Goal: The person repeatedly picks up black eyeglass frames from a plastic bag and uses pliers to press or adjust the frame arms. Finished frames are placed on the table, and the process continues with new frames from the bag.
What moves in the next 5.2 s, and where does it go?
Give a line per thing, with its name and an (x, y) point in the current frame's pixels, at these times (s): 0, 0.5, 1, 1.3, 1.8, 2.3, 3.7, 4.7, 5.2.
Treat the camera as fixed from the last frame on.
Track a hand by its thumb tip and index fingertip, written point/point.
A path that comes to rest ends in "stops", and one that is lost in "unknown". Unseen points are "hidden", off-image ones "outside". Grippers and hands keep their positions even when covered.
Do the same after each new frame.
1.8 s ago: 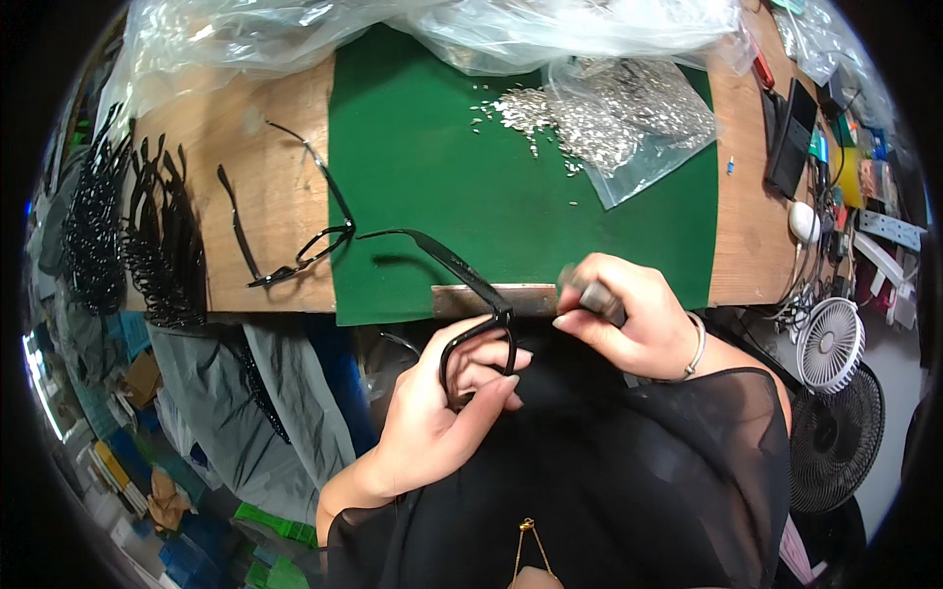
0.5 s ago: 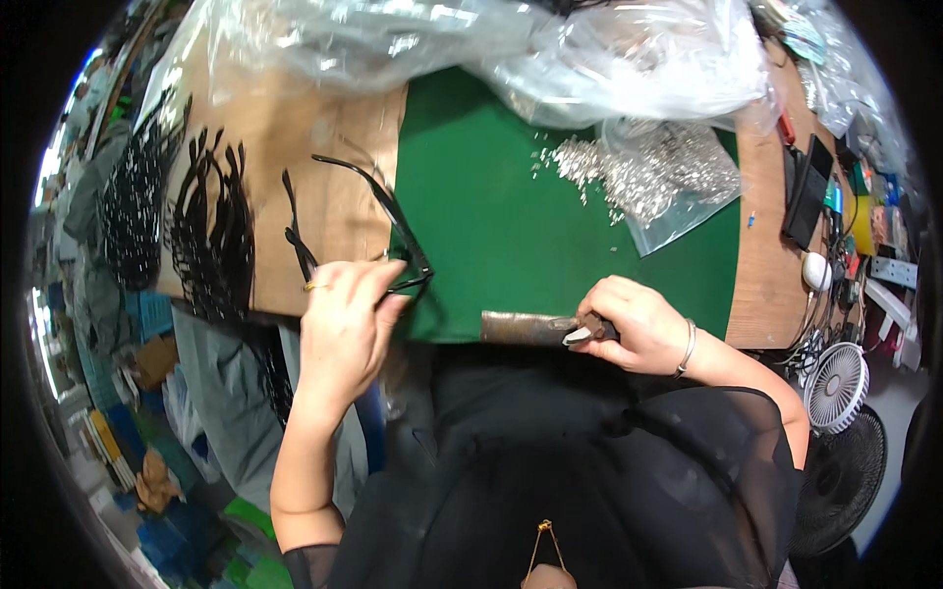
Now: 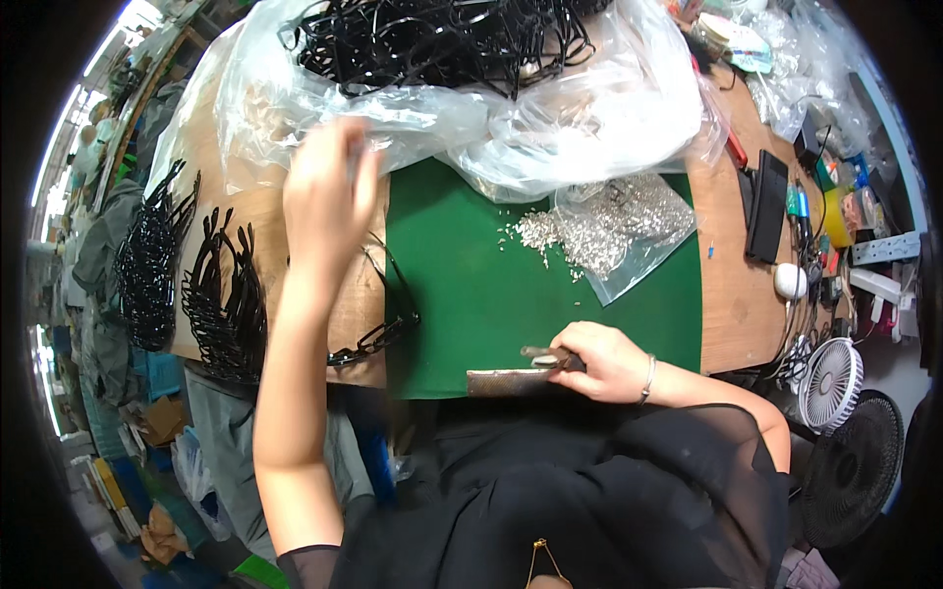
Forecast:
metal pliers: (557, 359) (577, 342) (590, 310) (572, 321) (617, 351) (597, 345) (567, 344) (580, 340) (587, 323)
black eyeglass frame: hidden (498, 177) (498, 329) (501, 335) (524, 307) (542, 305) (493, 359) (530, 391) (536, 395)
left hand: (379, 160)/(364, 135) (435, 158)/(444, 192) (528, 422)/(481, 347) (529, 413)/(481, 350) (572, 393)/(509, 316) (572, 399)/(514, 315) (522, 427)/(470, 354) (556, 404)/(531, 357) (562, 412)/(542, 362)
right hand: (555, 380)/(562, 359) (578, 361)/(581, 336) (599, 330)/(599, 302) (585, 333)/(588, 320) (578, 376)/(582, 370) (566, 387)/(566, 376) (582, 351)/(584, 311) (560, 360)/(568, 348) (551, 357)/(556, 348)

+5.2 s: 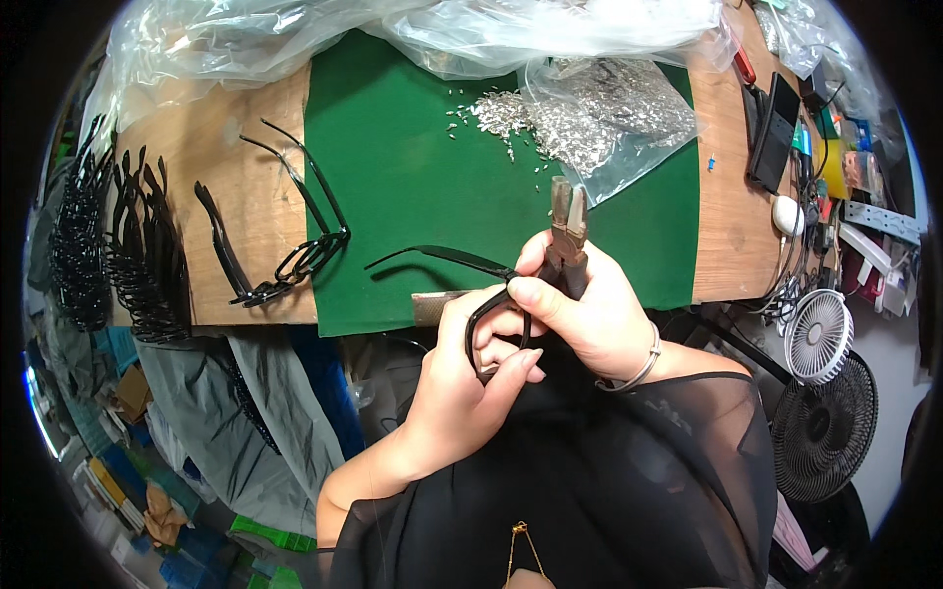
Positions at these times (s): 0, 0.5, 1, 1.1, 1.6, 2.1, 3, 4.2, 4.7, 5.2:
metal pliers: (567, 236) (565, 243) (524, 352) (528, 350) (546, 296) (551, 270) (536, 166) (592, 266) (560, 350) (536, 332)
black eyeglass frame: (498, 330) (500, 337) (470, 392) (471, 392) (398, 315) (303, 257) (294, 275) stops
black eyeglass frame: hidden hidden hidden hidden hidden hidden (401, 263) (496, 214) stops
left hand: (533, 353)/(504, 287) (523, 365)/(500, 300) (498, 419)/(495, 363) (498, 410)/(500, 367) (414, 334)/(405, 295) (335, 244)/(318, 191) (400, 403)/(343, 326) (538, 325)/(458, 242) (525, 364)/(435, 236) (521, 350)/(448, 227)
right hand: (518, 282)/(524, 269) (512, 295)/(517, 275) (528, 362)/(529, 334) (529, 357)/(533, 331) (533, 324)/(543, 294) (534, 298)/(547, 272) (544, 190)/(555, 179) (546, 318)/(545, 300) (555, 381)/(557, 354) (550, 368)/(567, 333)

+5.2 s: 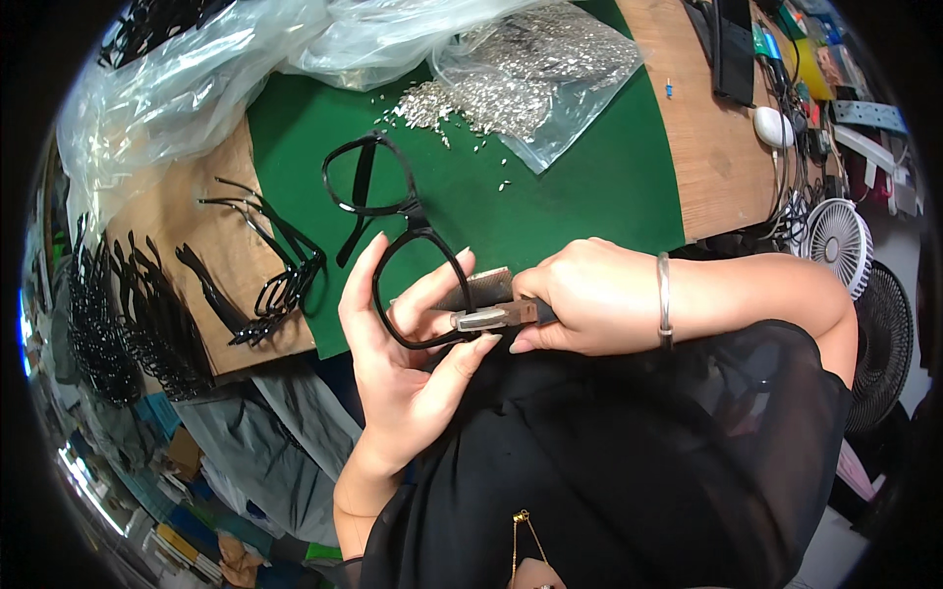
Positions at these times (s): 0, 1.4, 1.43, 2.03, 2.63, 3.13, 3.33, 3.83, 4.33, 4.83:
metal pliers: (508, 314) (502, 211) (502, 212) (494, 226) (505, 329) (492, 318) (513, 264) (490, 259) (541, 252) (505, 236)
black eyeglass frame: (415, 216) (469, 325) (467, 325) (460, 340) (447, 385) (447, 364) (370, 332) (278, 300) (299, 310) (299, 310)
black eyeglass frame: hidden hidden hidden hidden hidden hidden hidden hidden outside (182, 171)
left hand: (484, 337)/(379, 238) (510, 339)/(470, 281) (508, 340)/(470, 282) (505, 368)/(473, 301) (483, 410)/(471, 352) (472, 380)/(458, 331) (398, 343)/(382, 303) (307, 291)/(269, 262) outside (187, 267)/(210, 238)
right hand: (528, 348)/(544, 307) (469, 266)/(481, 254) (468, 270)/(481, 258) (465, 293)/(465, 271) (514, 345)/(502, 317) (497, 332)/(497, 296) (510, 298)/(510, 262) (491, 285)/(493, 256) (534, 278)/(530, 248) (540, 246)/(513, 198)

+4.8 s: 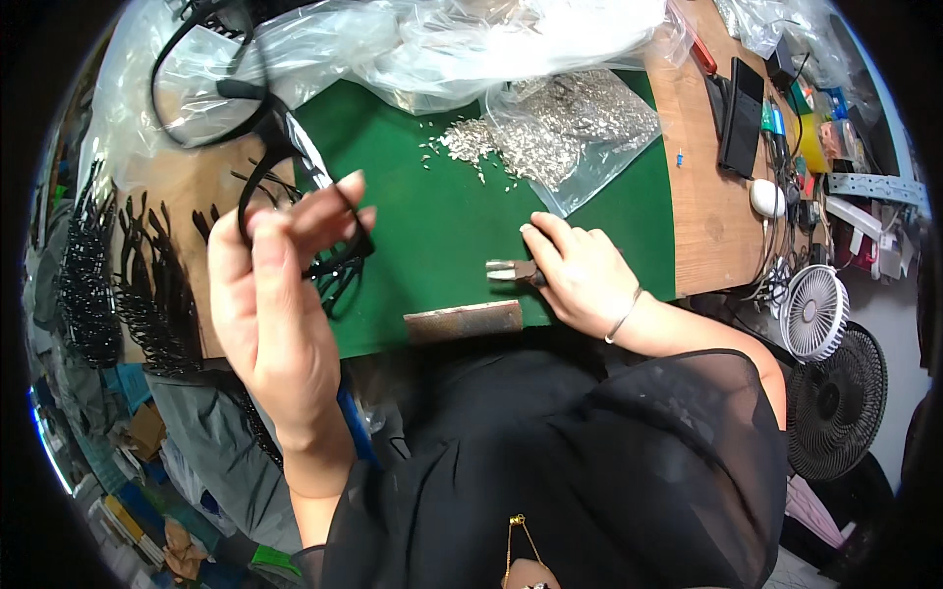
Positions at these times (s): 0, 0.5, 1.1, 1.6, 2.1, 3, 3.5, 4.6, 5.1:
metal pliers: (520, 272) (531, 232) (516, 232) (599, 274) (582, 269) (534, 348) (525, 318) (557, 247) (551, 242)
black eyeglass frame: (276, 135) (75, 342) (474, 270) (511, 210) (490, 204) (464, 236) (470, 228) (465, 339) (497, 332)
left hand: (256, 230)/(285, 210) (81, 328)/(81, 328) (509, 362)/(445, 291) (549, 321)/(480, 221) (543, 315)/(458, 226) (513, 362)/(422, 253) (511, 348)/(432, 234) (490, 359)/(480, 336) (525, 350)/(492, 297)
right hand: (549, 285)/(534, 239) (546, 243)/(544, 224) (539, 243)/(538, 227) (558, 303)/(563, 298) (540, 314)/(539, 291) (537, 378)/(545, 351) (536, 359)/(538, 319) (527, 282)/(539, 269) (504, 282)/(514, 272)

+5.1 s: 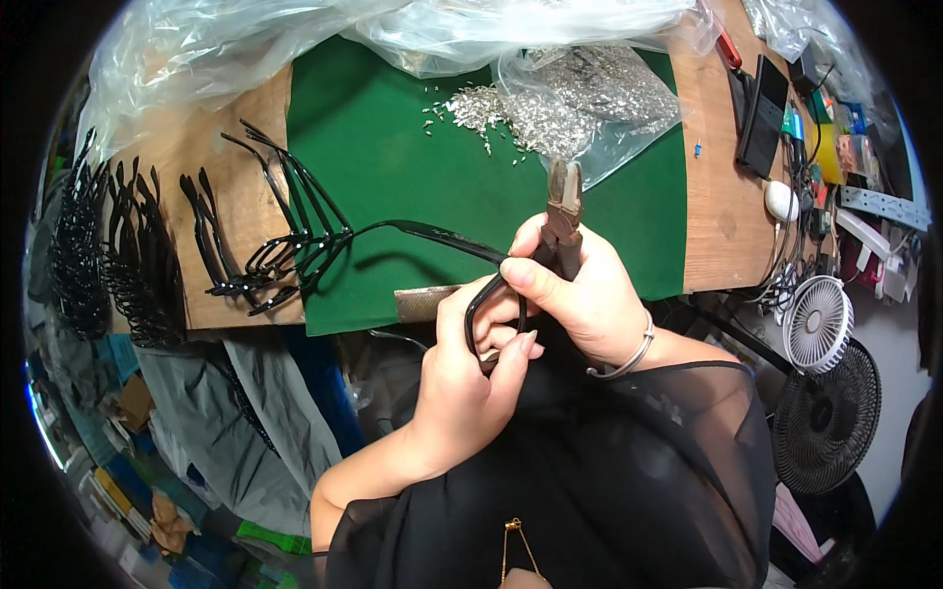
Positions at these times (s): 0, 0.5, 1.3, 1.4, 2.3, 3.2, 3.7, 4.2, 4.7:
metal pliers: (561, 221) (550, 238) (516, 345) (518, 343) (519, 260) (526, 229) (566, 268) (584, 267) (492, 231)
black eyeglass frame: (495, 315) (471, 346) (464, 387) (463, 390) (286, 288) (124, 252) hidden hidden hidden
black eyeglass frame: hidden hidden hidden hidden hidden hidden hidden outside (332, 193)
left hand: (524, 337)/(492, 277) (508, 389)/(489, 305) (488, 413)/(488, 355) (489, 408)/(490, 359) (300, 284)/(264, 232) (127, 278)/(130, 259) (394, 30)/(400, 4) unknown
right hand: (507, 261)/(518, 251) (493, 298)/(492, 276) (523, 354)/(520, 330) (523, 352)/(527, 330) (512, 294)/(518, 265) (505, 262)/(512, 242) (535, 278)/(540, 265) (544, 265)/(548, 261) (534, 235)/(510, 184)

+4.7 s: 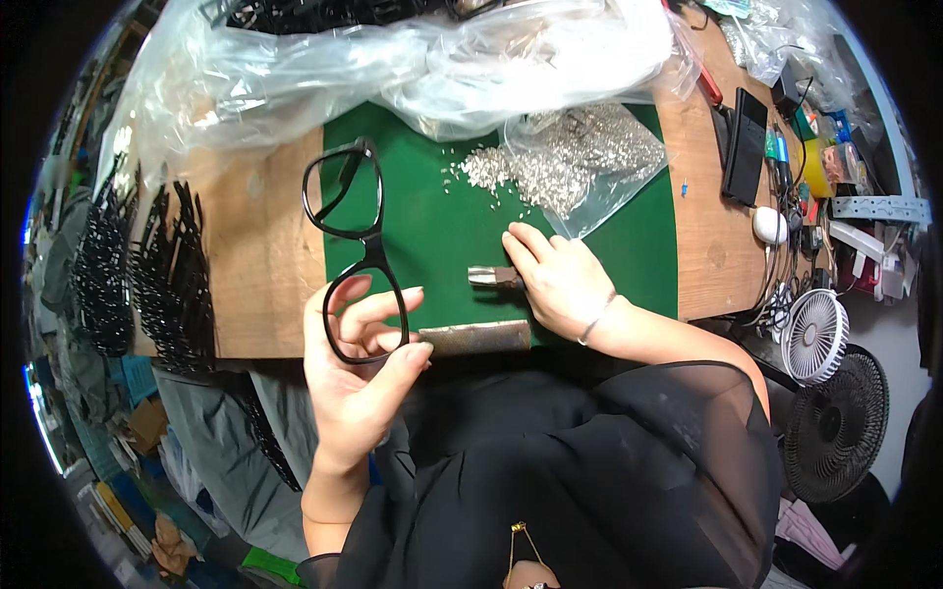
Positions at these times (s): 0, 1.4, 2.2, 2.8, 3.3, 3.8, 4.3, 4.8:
metal pliers: (501, 277) (539, 287) (511, 334) (515, 233) (528, 217) (553, 215) (549, 236) (546, 277)
black eyeglass frame: (373, 247) (425, 247) (419, 255) (418, 222) (427, 247) (419, 257) (426, 250) (433, 253)
left hand: (422, 347)/(360, 272) (505, 333)/(403, 263) (487, 366)/(380, 265) (460, 299)/(407, 230) (491, 350)/(397, 259) (480, 357)/(387, 268) (492, 342)/(400, 260) (506, 334)/(408, 272)
right hand: (537, 279)/(516, 235) (501, 321)/(509, 305) (518, 370)/(528, 349) (536, 246)/(528, 206) (534, 241)/(538, 226) (555, 230)/(562, 219) (541, 262)/(547, 248) (500, 323)/(507, 315)

